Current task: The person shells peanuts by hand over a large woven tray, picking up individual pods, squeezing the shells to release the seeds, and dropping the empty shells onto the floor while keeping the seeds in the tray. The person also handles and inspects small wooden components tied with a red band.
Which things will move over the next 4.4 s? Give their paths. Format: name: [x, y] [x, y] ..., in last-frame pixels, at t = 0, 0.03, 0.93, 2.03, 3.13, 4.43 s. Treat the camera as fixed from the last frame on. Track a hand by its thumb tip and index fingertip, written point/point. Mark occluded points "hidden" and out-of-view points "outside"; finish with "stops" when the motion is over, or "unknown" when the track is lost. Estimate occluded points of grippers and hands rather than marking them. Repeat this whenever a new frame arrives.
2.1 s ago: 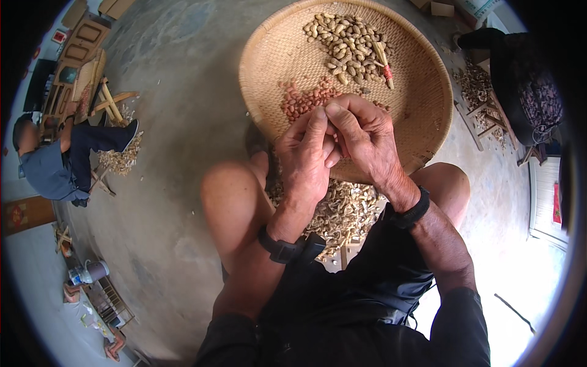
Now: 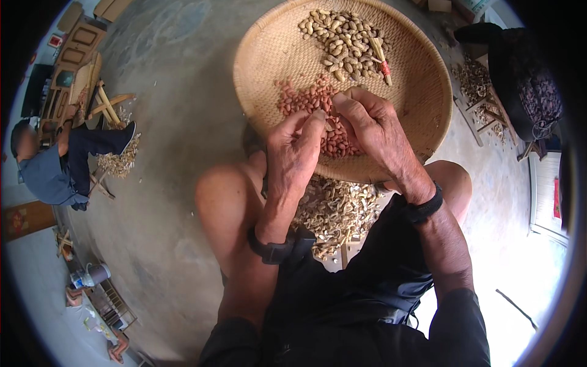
bamboo tool tied with red band: [382, 63] [382, 63] [382, 63] [382, 63] [379, 53] [312, 71]
left hand: [321, 116]/[326, 125] [320, 116]/[325, 125] [321, 122]/[331, 144] [387, 179]/[388, 179] [357, 79]/[354, 79] [293, 47]/[312, 57]
right hand: [345, 102]/[339, 116] [344, 102]/[339, 117] [337, 131]/[338, 127] [397, 62]/[398, 63] [384, 66]/[394, 79] [341, 111]/[339, 84]

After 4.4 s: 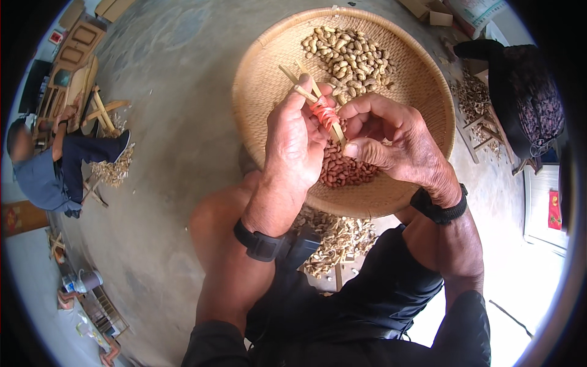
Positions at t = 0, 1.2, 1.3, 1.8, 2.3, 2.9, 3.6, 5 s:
bamboo tool tied with red band: [321, 110] [326, 110] [325, 110] [319, 111] [315, 115] [315, 118] [348, 136] [376, 108]
left hand: [299, 75]/[318, 87] [306, 81]/[330, 94] [305, 81]/[330, 94] [304, 80]/[321, 91] [303, 84]/[323, 99] [302, 86]/[322, 101] [342, 99]/[358, 133] [349, 107]/[374, 117]
right hand: [347, 152]/[346, 120] [349, 153]/[349, 121] [349, 154]/[346, 119] [346, 156]/[339, 121] [340, 160]/[335, 126] [341, 155]/[338, 124] [369, 96]/[359, 95] [397, 69]/[393, 80]

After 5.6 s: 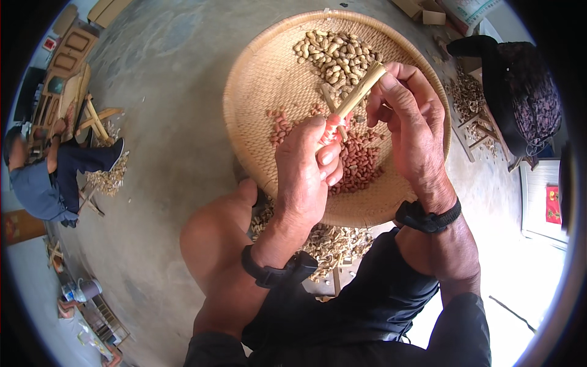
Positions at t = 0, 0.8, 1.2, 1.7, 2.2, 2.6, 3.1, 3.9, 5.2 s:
bamboo tool tied with red band: [344, 110] [338, 125] [332, 130] [334, 124] [356, 100] [358, 100] [360, 97] [348, 102] [347, 101]
left hand: [318, 115]/[342, 121] [284, 109]/[328, 109] [279, 111]/[324, 114] [291, 112]/[329, 121] [323, 121]/[340, 120] [332, 123]/[342, 116] [330, 124]/[335, 109] [321, 125]/[333, 109] [316, 123]/[332, 110]
right hand: [387, 77]/[377, 80] [358, 110]/[351, 108] [345, 119]/[341, 113] [355, 108]/[349, 107] [392, 82]/[376, 80] [391, 83]/[377, 83] [397, 80]/[381, 77] [376, 89]/[366, 85] [374, 88]/[363, 83]

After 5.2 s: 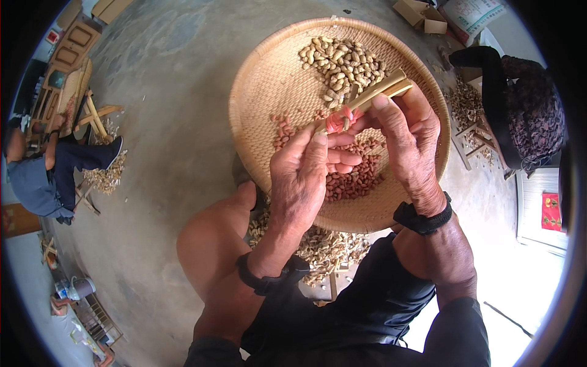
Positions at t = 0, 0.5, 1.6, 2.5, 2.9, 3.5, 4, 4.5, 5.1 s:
bamboo tool tied with red band: [354, 110] [363, 105] [397, 122] [404, 133] stops
peanut pod: hidden hidden hidden hidden hidden [373, 110] [365, 127] [363, 134] [381, 146]
left hand: [324, 130]/[338, 118] [328, 133]/[332, 115] [328, 140]/[329, 128] [330, 139]/[331, 129] [332, 139]/[331, 129] [342, 132]/[340, 126] [347, 139]/[344, 123] [347, 137]/[337, 121] [352, 164]/[362, 144]
right hand: [381, 98]/[370, 93] [395, 88]/[379, 89] [405, 107]/[402, 109] [388, 113]/[384, 104] [386, 110]/[386, 105] [380, 115]/[376, 110] [378, 137]/[370, 130] [372, 140]/[365, 130] [392, 152]/[377, 139]

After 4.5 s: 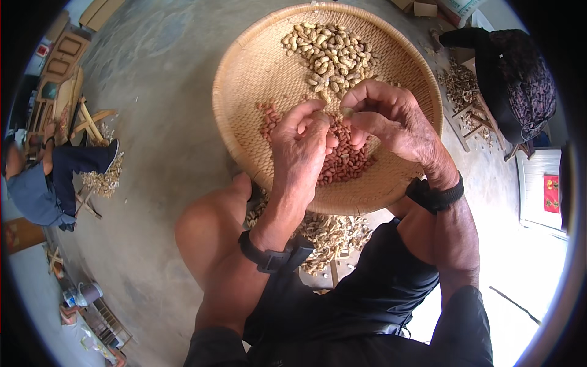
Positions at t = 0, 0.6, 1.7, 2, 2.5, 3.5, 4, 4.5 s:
peanut pod: [346, 112] [364, 122] [357, 263] [357, 268] [355, 271] [347, 271] [345, 252] [337, 171]
left hand: [330, 117]/[320, 103] [333, 141]/[343, 121] [355, 269]/[352, 256] [357, 278]/[357, 262] [350, 276]/[358, 264] [341, 267]/[346, 259] [338, 245]/[353, 245] [327, 168]/[338, 163]
right hand: [356, 118]/[348, 108] [375, 127]/[359, 115] [367, 270]/[363, 249] [365, 276]/[361, 262] [359, 279]/[359, 273] [345, 287]/[349, 276] [351, 259]/[350, 258] [347, 161]/[335, 165]

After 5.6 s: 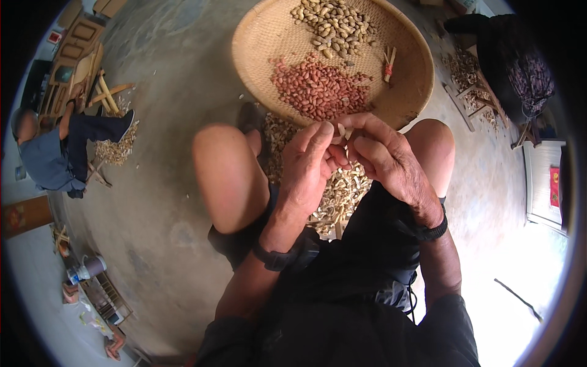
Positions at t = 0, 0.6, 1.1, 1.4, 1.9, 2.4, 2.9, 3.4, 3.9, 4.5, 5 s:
peanut pod: hidden [353, 158] [344, 160] [341, 161] [339, 161] [335, 162] [337, 143] [338, 124] [338, 107] [335, 110] [338, 112]
left hand: [324, 126]/[340, 128] [318, 140]/[328, 140] [330, 156]/[330, 150] [330, 157]/[331, 153] [332, 159]/[333, 156] [332, 162]/[337, 155] [340, 164]/[347, 151] [331, 129]/[349, 130] [326, 101]/[339, 114] [328, 109]/[336, 112] [334, 114]/[336, 113]
right hand: [359, 140]/[344, 130] [354, 167]/[338, 155] [344, 171]/[340, 161] [340, 173]/[340, 166] [340, 174]/[343, 165] [344, 172]/[347, 171] [343, 172]/[347, 171] [343, 145]/[342, 143] [348, 95]/[340, 111] [343, 93]/[341, 107] [347, 103]/[345, 114]

